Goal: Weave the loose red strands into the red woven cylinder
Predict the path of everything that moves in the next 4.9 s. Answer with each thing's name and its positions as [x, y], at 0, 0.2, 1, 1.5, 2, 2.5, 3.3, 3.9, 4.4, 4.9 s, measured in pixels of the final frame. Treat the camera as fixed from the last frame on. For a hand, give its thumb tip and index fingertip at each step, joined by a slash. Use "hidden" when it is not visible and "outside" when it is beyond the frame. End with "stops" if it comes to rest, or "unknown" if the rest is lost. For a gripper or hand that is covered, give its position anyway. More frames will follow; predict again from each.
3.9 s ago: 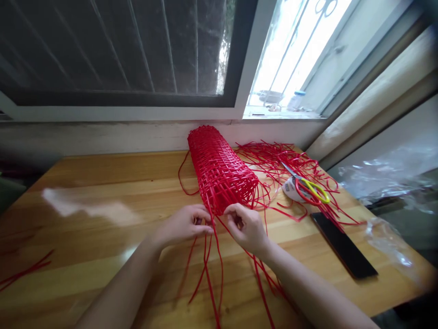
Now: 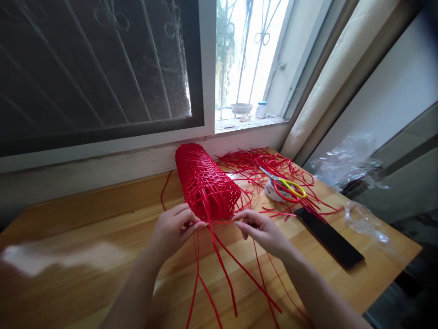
red woven cylinder: [205, 182] [204, 182] [197, 187] [192, 188] [194, 188] [196, 186] stops
left hand: [201, 224]/[197, 227] [194, 223]/[201, 215] [172, 219]/[182, 216] [177, 216]/[178, 215] [200, 223]/[187, 190] [191, 216]/[199, 208] [199, 218]/[201, 222] [195, 227]/[198, 219] [199, 223]/[203, 218] [197, 217]/[202, 216]
right hand: [236, 225]/[232, 225] [240, 223]/[240, 229] [243, 227]/[233, 228] [232, 228]/[228, 220] [237, 217]/[238, 204] [205, 255]/[208, 270] [207, 244]/[214, 259] [202, 250]/[204, 268] [206, 258]/[210, 276] [204, 242]/[205, 258]

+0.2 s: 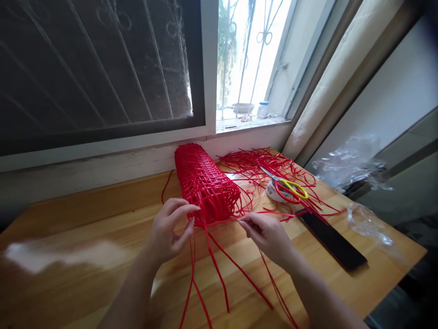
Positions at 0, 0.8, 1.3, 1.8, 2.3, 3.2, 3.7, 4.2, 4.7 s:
red woven cylinder: [205, 182] [197, 187] [193, 188] [195, 187] [197, 186] stops
left hand: [195, 223]/[202, 215] [173, 218]/[183, 215] [178, 216]/[179, 215] [200, 223]/[188, 190] [192, 215]/[200, 208] [199, 218]/[202, 221] [195, 226]/[199, 219] [200, 223]/[203, 218] [198, 217]/[203, 216]
right hand: [241, 223]/[241, 229] [244, 227]/[234, 228] [233, 228]/[229, 220] [238, 217]/[239, 204] [206, 254]/[209, 270] [208, 244]/[215, 259] [203, 250]/[205, 268] [207, 258]/[211, 276] [205, 242]/[206, 258]

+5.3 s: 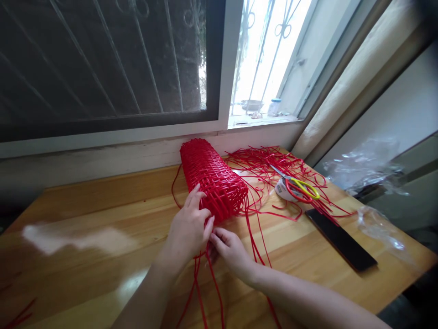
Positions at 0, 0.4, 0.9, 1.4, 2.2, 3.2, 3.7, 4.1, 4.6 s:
left hand: [213, 216]/[213, 220] [211, 211]/[216, 211] [206, 214]/[214, 215] [209, 213]/[215, 215] [210, 217]/[218, 205] [215, 212]/[210, 208] [213, 208]/[220, 195] [215, 212]/[218, 203] [216, 213]/[222, 207]
right hand: [207, 233]/[210, 244] [211, 229]/[214, 240] [223, 216]/[214, 205] [221, 216]/[220, 220] [266, 181]/[264, 186] [259, 181]/[259, 185] [257, 181]/[258, 184] [261, 176]/[263, 180] [262, 174]/[262, 179]

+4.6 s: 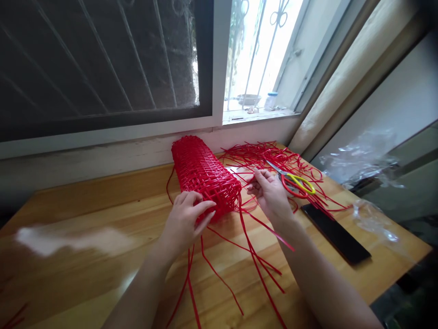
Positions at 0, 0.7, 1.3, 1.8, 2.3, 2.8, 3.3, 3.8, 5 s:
left hand: [210, 212]/[215, 206] [211, 218]/[208, 210] [213, 213]/[211, 218] [211, 212]/[209, 218] [207, 211]/[205, 214] [212, 212]/[215, 219] [216, 210]/[216, 214] stops
right hand: [255, 171]/[256, 176] [250, 176]/[254, 176] [235, 192]/[236, 189] [240, 190]/[232, 179] [225, 217]/[216, 213] [214, 225]/[208, 229] [214, 221]/[212, 229] [217, 212]/[213, 209] [244, 183]/[249, 185]

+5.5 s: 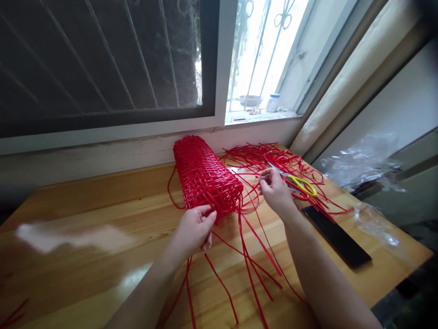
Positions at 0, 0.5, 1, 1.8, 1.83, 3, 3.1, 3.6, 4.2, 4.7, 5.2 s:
left hand: [220, 213]/[219, 209] [223, 212]/[220, 218] [224, 211]/[217, 221] [191, 205]/[194, 200] [181, 199]/[184, 192] [212, 209]/[218, 198] [211, 208]/[216, 197] [209, 207]/[208, 183] [204, 207]/[208, 186] [211, 210]/[217, 195] [205, 203]/[210, 191]
right hand: [260, 180]/[261, 177] [250, 182]/[258, 180] [250, 181]/[259, 180] [250, 184]/[255, 181] [250, 184]/[254, 181] [253, 179]/[260, 178] [253, 179]/[258, 179] [244, 189]/[236, 183] [239, 195]/[242, 195] [251, 184]/[245, 181] [249, 194]/[260, 202]

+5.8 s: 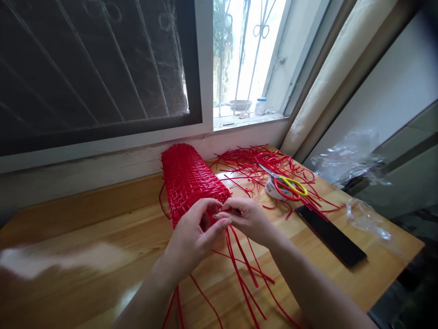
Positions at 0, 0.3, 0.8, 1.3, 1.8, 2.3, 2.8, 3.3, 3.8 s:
left hand: [226, 220]/[224, 211] [204, 219]/[201, 226] [193, 219]/[190, 226] [191, 233]/[193, 233] [196, 227]/[199, 232] [192, 231]/[197, 235] [198, 229]/[198, 236] [204, 221]/[204, 228] [192, 206]/[193, 196]
right hand: [216, 215]/[223, 222] [211, 217]/[212, 220] [207, 222]/[202, 220] [208, 221]/[206, 219] [209, 219]/[208, 220] [211, 220]/[208, 219] [218, 216]/[207, 210] [214, 214]/[204, 213] [235, 198]/[240, 203]

